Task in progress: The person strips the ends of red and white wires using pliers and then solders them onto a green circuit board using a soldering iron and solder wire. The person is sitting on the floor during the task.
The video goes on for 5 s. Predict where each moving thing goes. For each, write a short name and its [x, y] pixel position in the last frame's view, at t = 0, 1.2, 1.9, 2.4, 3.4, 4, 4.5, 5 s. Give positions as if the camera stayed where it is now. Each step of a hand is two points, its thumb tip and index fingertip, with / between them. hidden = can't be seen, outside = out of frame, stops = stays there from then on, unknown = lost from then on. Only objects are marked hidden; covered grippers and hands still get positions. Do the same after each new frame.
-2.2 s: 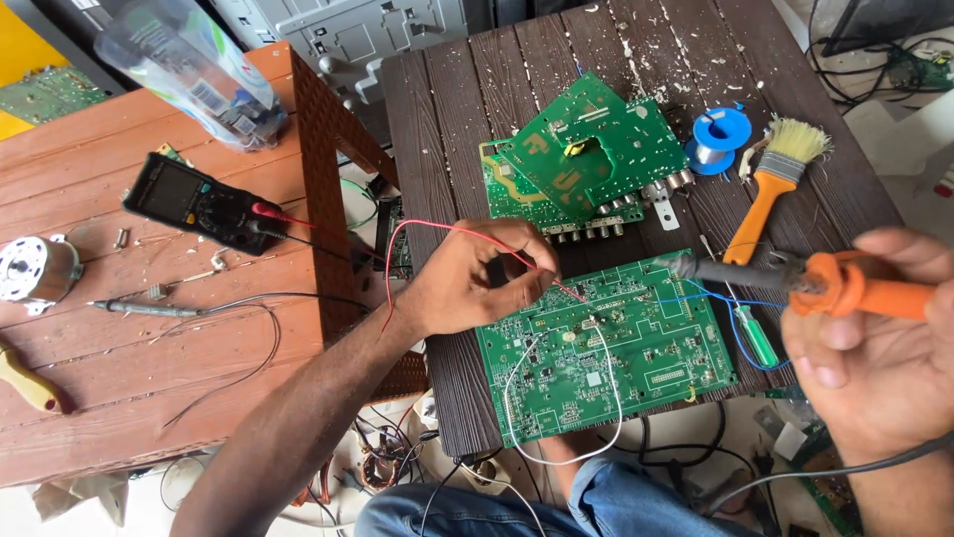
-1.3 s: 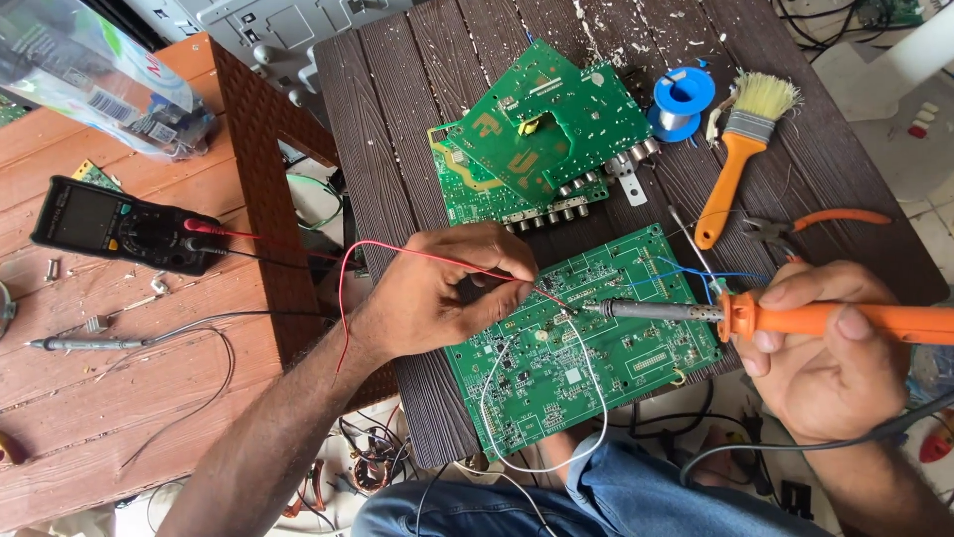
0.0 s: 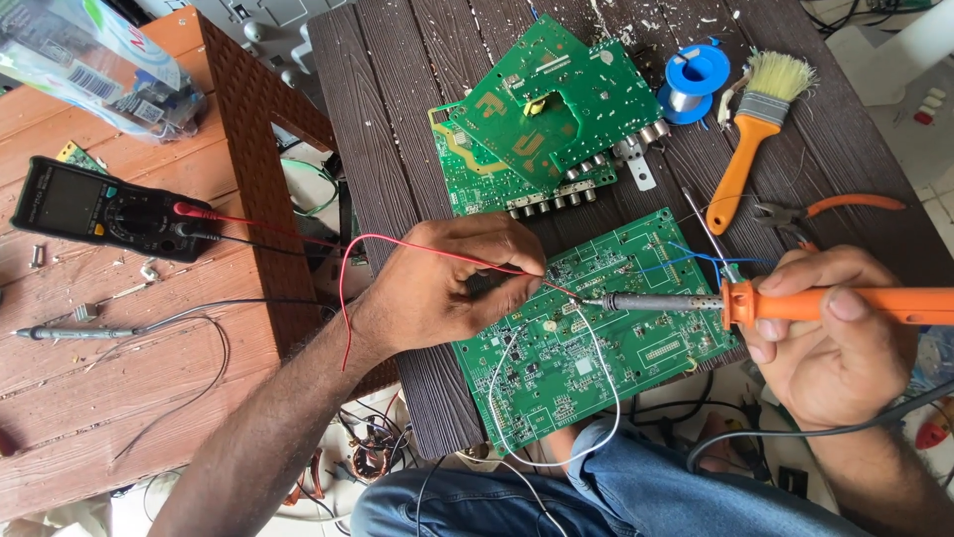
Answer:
right hand: [832, 303]/[781, 300] [834, 300]/[779, 296] [835, 300]/[780, 296] [831, 302]/[777, 296] [821, 295]/[781, 295] [816, 296]/[781, 295] [814, 290]/[780, 293] [805, 288]/[780, 294]

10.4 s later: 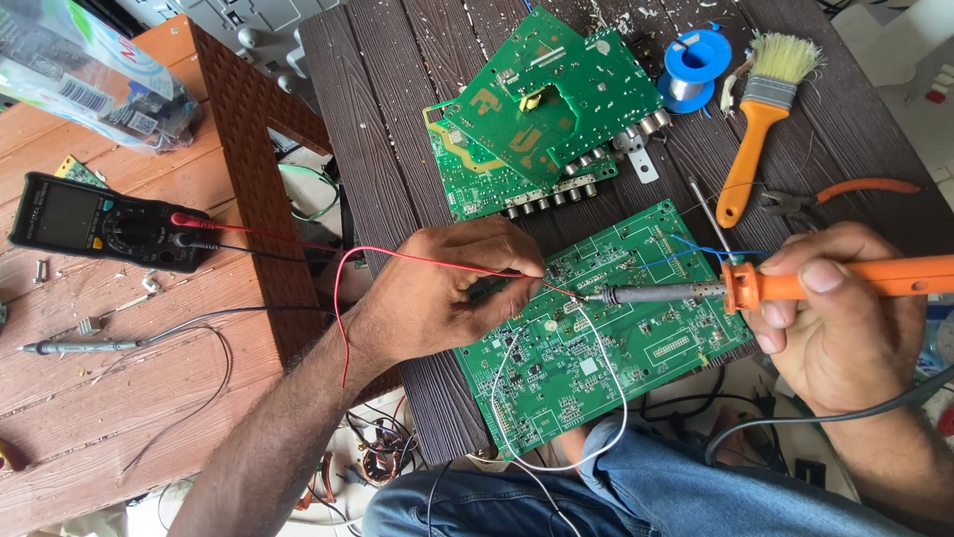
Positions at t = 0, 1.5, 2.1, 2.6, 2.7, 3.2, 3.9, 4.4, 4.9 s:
orange soldering iron: [769, 286] [762, 289] [784, 274] [792, 273] [797, 271] [830, 267] outside hidden outside
left hand: [537, 286]/[543, 285] [535, 286]/[541, 286] [535, 288]/[541, 285] [543, 302]/[551, 257] [543, 306]/[550, 252] [484, 332]/[475, 321] outside outside [731, 212]/[698, 201]
right hand: [809, 270]/[786, 277] [802, 279]/[782, 282] [854, 265]/[810, 266] [879, 261]/[818, 261] [882, 261]/[820, 258] [923, 258]/[867, 252] outside unknown

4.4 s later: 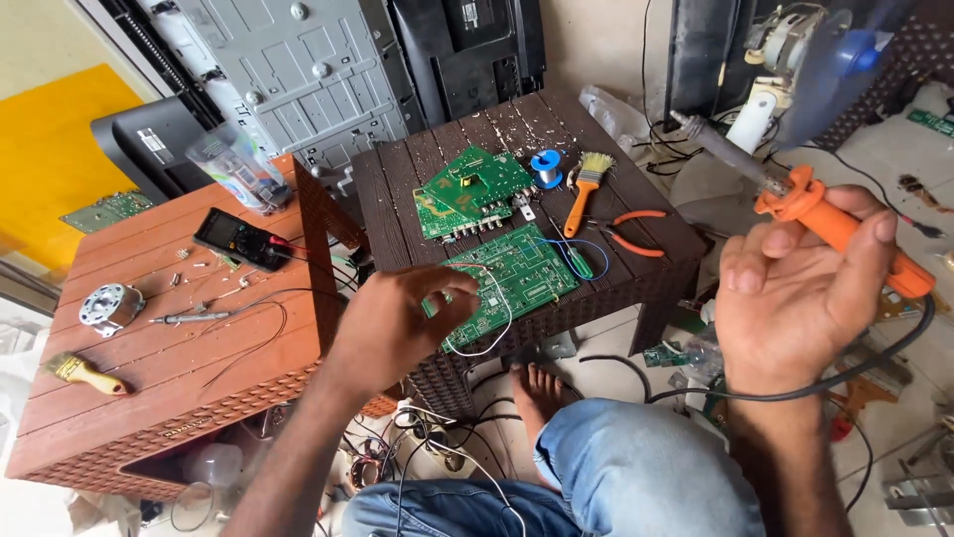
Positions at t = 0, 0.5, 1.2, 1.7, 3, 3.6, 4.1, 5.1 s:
orange soldering iron: [809, 206] [744, 200] [708, 228] [586, 219] [562, 223] stops
piece of solder wire: hidden hidden [502, 192] [421, 223] [429, 233] stops
left hand: [480, 298]/[483, 293] [569, 229]/[550, 223] [525, 201]/[520, 198] [469, 237]/[468, 231] [468, 239]/[464, 238] stops
right hand: [885, 223]/[834, 201] [790, 209]/[758, 197] [731, 234]/[707, 244] [600, 201]/[588, 215] [576, 203]/[565, 219] stops

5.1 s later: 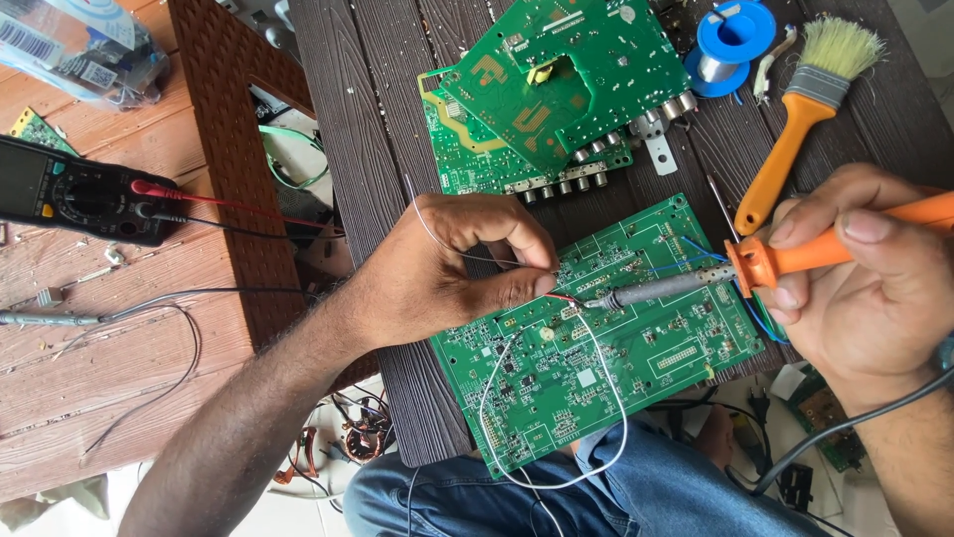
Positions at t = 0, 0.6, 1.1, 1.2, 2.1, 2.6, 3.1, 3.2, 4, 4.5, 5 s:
piece of solder wire: [468, 257] [469, 259] [471, 262] [471, 261] [471, 276] stops
left hand: [559, 284]/[548, 281] [560, 285]/[551, 283] [560, 287]/[552, 283] [560, 288]/[552, 283] [568, 312]/[563, 295] [569, 305]/[563, 290] stops

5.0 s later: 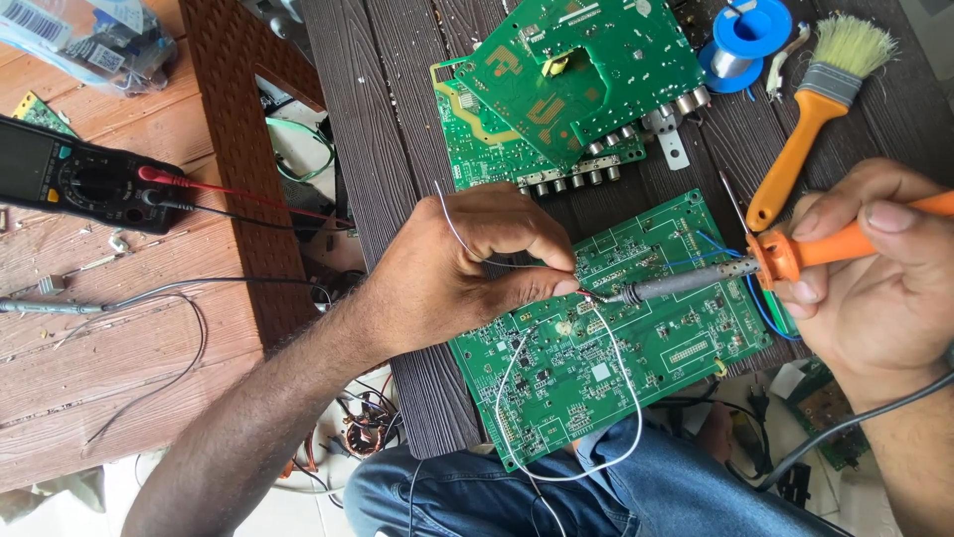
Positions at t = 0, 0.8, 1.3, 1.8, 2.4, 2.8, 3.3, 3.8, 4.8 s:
orange soldering iron: [802, 251] [878, 214] hidden hidden outside outside outside outside outside
red wire: [570, 288] [570, 288] [570, 288] [410, 287] outside outside outside [546, 373] [814, 467]
piece of solder wire: [486, 263] [250, 177] [285, 515] outside outside outside outside outside outside
left hand: [578, 294]/[574, 280] [393, 215]/[401, 208] [247, 489]/[273, 458] [387, 363]/[393, 346] outside/[367, 534] outside outside [519, 496]/[514, 478] outside
right hand: [871, 213]/[817, 243] [945, 176]/[899, 197] unknown

